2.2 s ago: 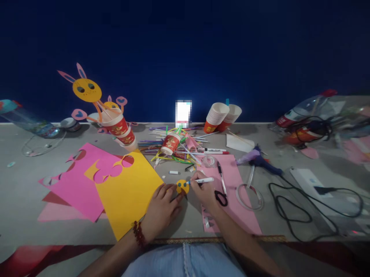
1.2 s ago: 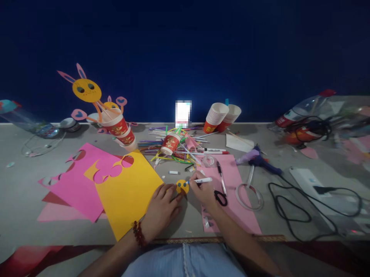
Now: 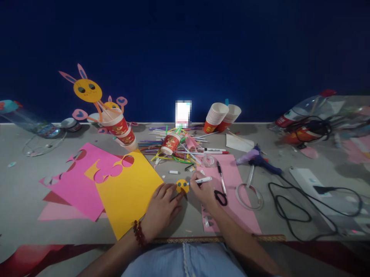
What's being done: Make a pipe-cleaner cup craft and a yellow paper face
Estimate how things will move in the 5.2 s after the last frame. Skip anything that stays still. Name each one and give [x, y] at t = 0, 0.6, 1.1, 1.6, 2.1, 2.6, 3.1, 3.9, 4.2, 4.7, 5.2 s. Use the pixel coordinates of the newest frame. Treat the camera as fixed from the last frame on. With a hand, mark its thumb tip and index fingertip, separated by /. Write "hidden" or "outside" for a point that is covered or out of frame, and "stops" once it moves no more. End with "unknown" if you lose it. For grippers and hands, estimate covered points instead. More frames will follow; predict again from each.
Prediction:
white marker with blue band: [201, 180] [202, 180] [201, 180] [201, 180] [202, 180] [205, 178] [228, 192] [222, 200] [223, 207] [212, 224] [216, 223]
white marker cap: [173, 172] [173, 172] [173, 172] [173, 172] [173, 172] [173, 172] [173, 172] [183, 185] [188, 193] [189, 224] [196, 228]
left hand: [178, 205]/[184, 192] [179, 205]/[184, 192] [178, 205]/[185, 192] [179, 205]/[184, 192] [178, 205]/[184, 192] [178, 205]/[184, 193] [178, 205]/[185, 193] [177, 177]/[177, 177] [183, 192]/[185, 191] [188, 225]/[189, 228] [195, 228]/[192, 236]
right hand: [192, 179]/[194, 185] [193, 179]/[194, 185] [192, 179]/[194, 185] [192, 179]/[194, 186] [192, 180]/[194, 186] [195, 176]/[196, 180] [213, 184]/[215, 188] [214, 194]/[209, 194] [216, 201]/[210, 201] [206, 218]/[201, 225] [212, 210]/[205, 223]

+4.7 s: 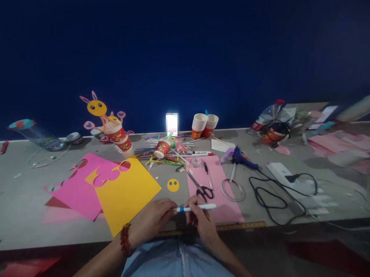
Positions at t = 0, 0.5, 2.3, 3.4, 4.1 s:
white marker with blue band: [195, 208] [198, 206] [198, 190] [168, 168] [168, 168]
white marker cap: [176, 209] [182, 212] [185, 199] [158, 171] [158, 171]
black pen: [208, 175] [208, 175] [208, 175] [212, 171] [187, 182]
left hand: [175, 210]/[177, 215] [181, 212]/[180, 221] [187, 199]/[188, 202] [165, 197]/[172, 191] [169, 202]/[174, 193]
right hand: [190, 202]/[187, 210] [194, 195]/[190, 208] [197, 179]/[192, 193] [206, 171]/[203, 166] [176, 179]/[176, 181]

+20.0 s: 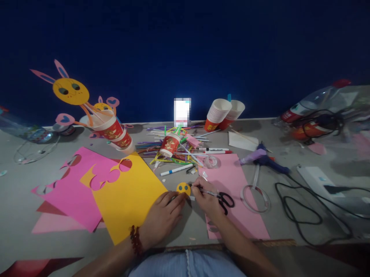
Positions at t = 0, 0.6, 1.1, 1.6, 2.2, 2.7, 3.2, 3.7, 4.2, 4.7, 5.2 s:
right hand: [195, 186]/[195, 192] [195, 185]/[195, 192] [194, 186]/[194, 192] [194, 186]/[193, 192] [194, 186]/[193, 192] [190, 187]/[189, 191] [190, 187]/[188, 191] [191, 186]/[190, 191] [188, 187]/[187, 192] [187, 187]/[187, 192] [190, 186]/[190, 192]

